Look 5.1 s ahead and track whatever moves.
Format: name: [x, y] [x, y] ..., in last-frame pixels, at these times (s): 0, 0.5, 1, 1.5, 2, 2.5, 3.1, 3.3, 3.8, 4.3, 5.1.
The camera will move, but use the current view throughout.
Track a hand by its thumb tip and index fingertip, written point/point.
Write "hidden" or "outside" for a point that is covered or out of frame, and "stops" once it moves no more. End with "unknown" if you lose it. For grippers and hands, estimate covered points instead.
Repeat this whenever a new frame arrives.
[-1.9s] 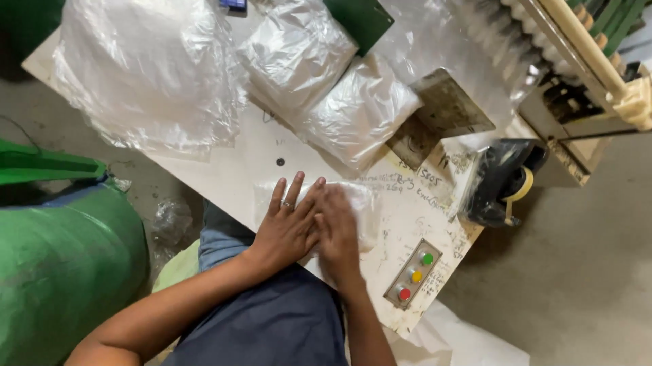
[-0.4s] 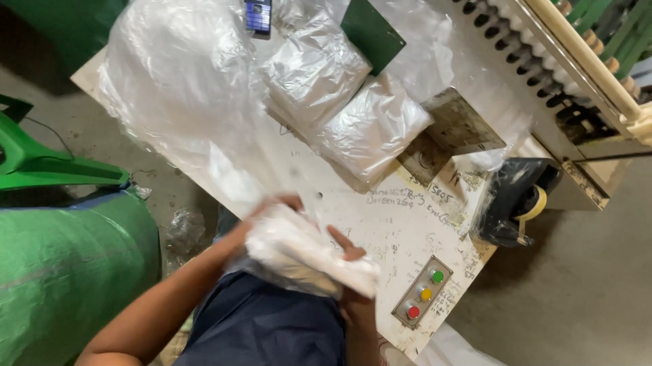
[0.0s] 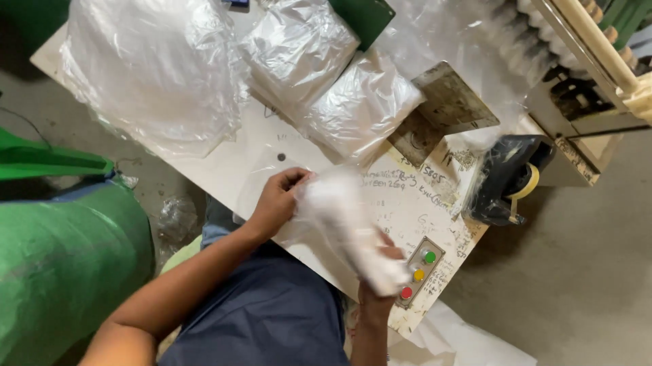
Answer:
bundle of clear plastic bags: [348, 232] [317, 227] [354, 224] [345, 206] [335, 235] [337, 213] [327, 242] [327, 245] [355, 211] [344, 211] [343, 244]
single clear plastic bag: [290, 208] [305, 203] [354, 224] [345, 206] [335, 235] [337, 213] [327, 242] [327, 245] [355, 211] [344, 211] [343, 244]
left hand: [315, 184]/[316, 189] [355, 242]/[351, 246] [345, 236]/[369, 217] [344, 241]/[340, 198] [344, 225]/[351, 210] [344, 193]/[345, 181] [343, 215]/[337, 200] [343, 216]/[337, 203] [359, 249]/[350, 254] [361, 254]/[348, 258] [340, 208]/[334, 190]
right hand: [371, 254]/[376, 250] [354, 248]/[346, 238] [379, 240]/[406, 219] [337, 232]/[344, 203] [338, 237]/[396, 198] [286, 244]/[308, 205] [354, 225]/[361, 211] [351, 220]/[361, 208] [531, 191]/[518, 209] [474, 240]/[460, 251] [350, 221]/[370, 217]

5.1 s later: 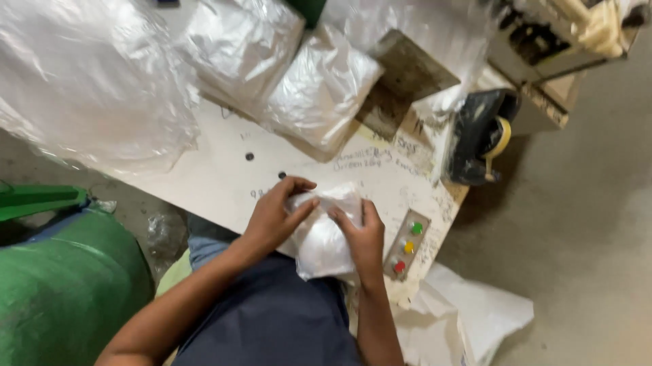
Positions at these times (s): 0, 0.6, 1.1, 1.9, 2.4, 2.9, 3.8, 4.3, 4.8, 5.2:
bundle of clear plastic bags: [326, 232] [330, 186] [332, 73] [327, 76] stops
bundle of clear plastic bags: hidden hidden hidden [429, 19] [429, 19] [429, 19] [429, 19] [429, 19] [454, 23] [634, 122]
single clear plastic bag: [326, 232] [332, 187] [335, 77] [328, 84] [328, 84] [328, 84] [328, 84] [328, 84] [328, 84] hidden
left hand: [317, 197]/[309, 179] [296, 177]/[288, 150] [311, 124]/[286, 92] [261, 147]/[276, 166] [253, 143]/[274, 165] [251, 144]/[276, 164] outside outside outside outside
right hand: [330, 208]/[350, 200] [335, 192]/[350, 180] [318, 92]/[370, 90] [361, 182]/[367, 174] [359, 184]/[365, 175] [360, 183]/[366, 174] [361, 179]/[369, 170] [486, 90]/[458, 98] [462, 61]/[465, 62] [617, 146]/[622, 143]

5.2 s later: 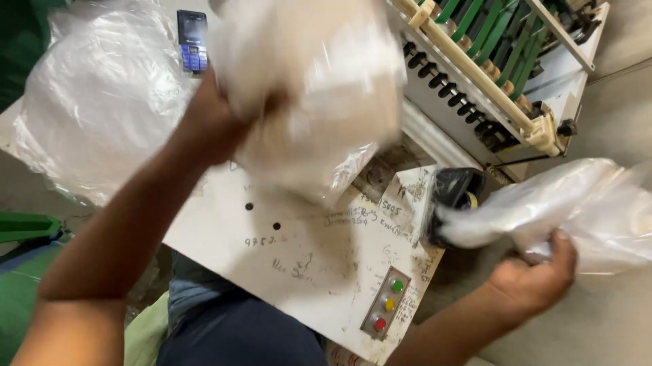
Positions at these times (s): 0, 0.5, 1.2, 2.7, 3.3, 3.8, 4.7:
bundle of clear plastic bags: [560, 216] [447, 273] [285, 345] [351, 269] [315, 279] [290, 289] [322, 196]
bundle of clear plastic bags: [311, 86] [268, 249] [282, 241] stops
single clear plastic bag: hidden hidden hidden [125, 139] [245, 249] [274, 255] [322, 196]
left hand: [279, 88]/[277, 82] [293, 204]/[264, 166] [268, 346]/[266, 311] [158, 176]/[152, 178] [257, 233]/[265, 248] [299, 292]/[300, 286] [317, 232]/[299, 233]
right hand: [554, 230]/[558, 228] [482, 308]/[505, 295] [293, 335]/[275, 327] [334, 290]/[353, 275] [306, 291]/[319, 274] [307, 304]/[302, 272] [324, 233]/[366, 217]

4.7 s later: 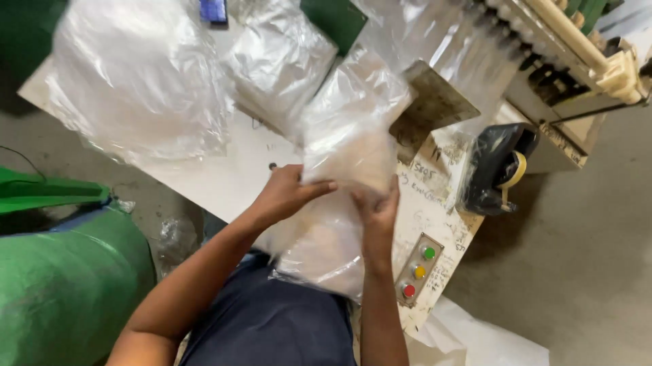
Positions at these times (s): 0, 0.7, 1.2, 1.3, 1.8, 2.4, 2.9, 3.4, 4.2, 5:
bundle of clear plastic bags: [348, 150] [354, 105] stops
bundle of clear plastic bags: [318, 244] [321, 278] [320, 261] [338, 228] [386, 230] [322, 232] [322, 227] [304, 256] [313, 234] [324, 220]
single clear plastic bag: hidden hidden hidden hidden hidden hidden hidden [135, 75] [213, 148] [309, 194]
left hand: [342, 186]/[323, 188] [286, 283]/[262, 303] [296, 246]/[284, 205] [300, 229]/[284, 188] [333, 258]/[326, 212] [323, 234]/[331, 210] [318, 249]/[323, 210] [268, 245]/[280, 217] [259, 175]/[256, 173] [337, 249]/[339, 238]
right hand: [350, 190]/[396, 176] [323, 298]/[310, 269] [336, 275]/[343, 253] [348, 257]/[354, 241] [392, 246]/[386, 251] [329, 248]/[353, 224] [352, 220]/[377, 213] [318, 260]/[329, 242] [345, 260]/[344, 252] [330, 256]/[348, 238]

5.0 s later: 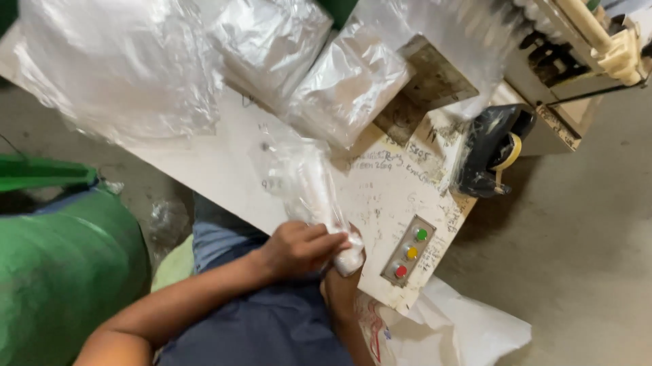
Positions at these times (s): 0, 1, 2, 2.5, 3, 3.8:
bundle of clear plastic bags: [321, 208] [354, 215] [338, 228] [340, 219] [331, 243] [379, 217]
single clear plastic bag: [304, 183] [355, 215] [340, 228] [344, 217] [335, 241] [393, 216]
left hand: [335, 237]/[337, 226] [346, 230]/[363, 202] [351, 220]/[353, 204] [352, 204]/[349, 185] [350, 217]/[344, 203] [375, 236]/[368, 230]
right hand: [328, 244]/[346, 226] [361, 231]/[381, 208] [341, 230]/[402, 187] [307, 241]/[319, 210] [355, 222]/[361, 207] [492, 186]/[496, 190]

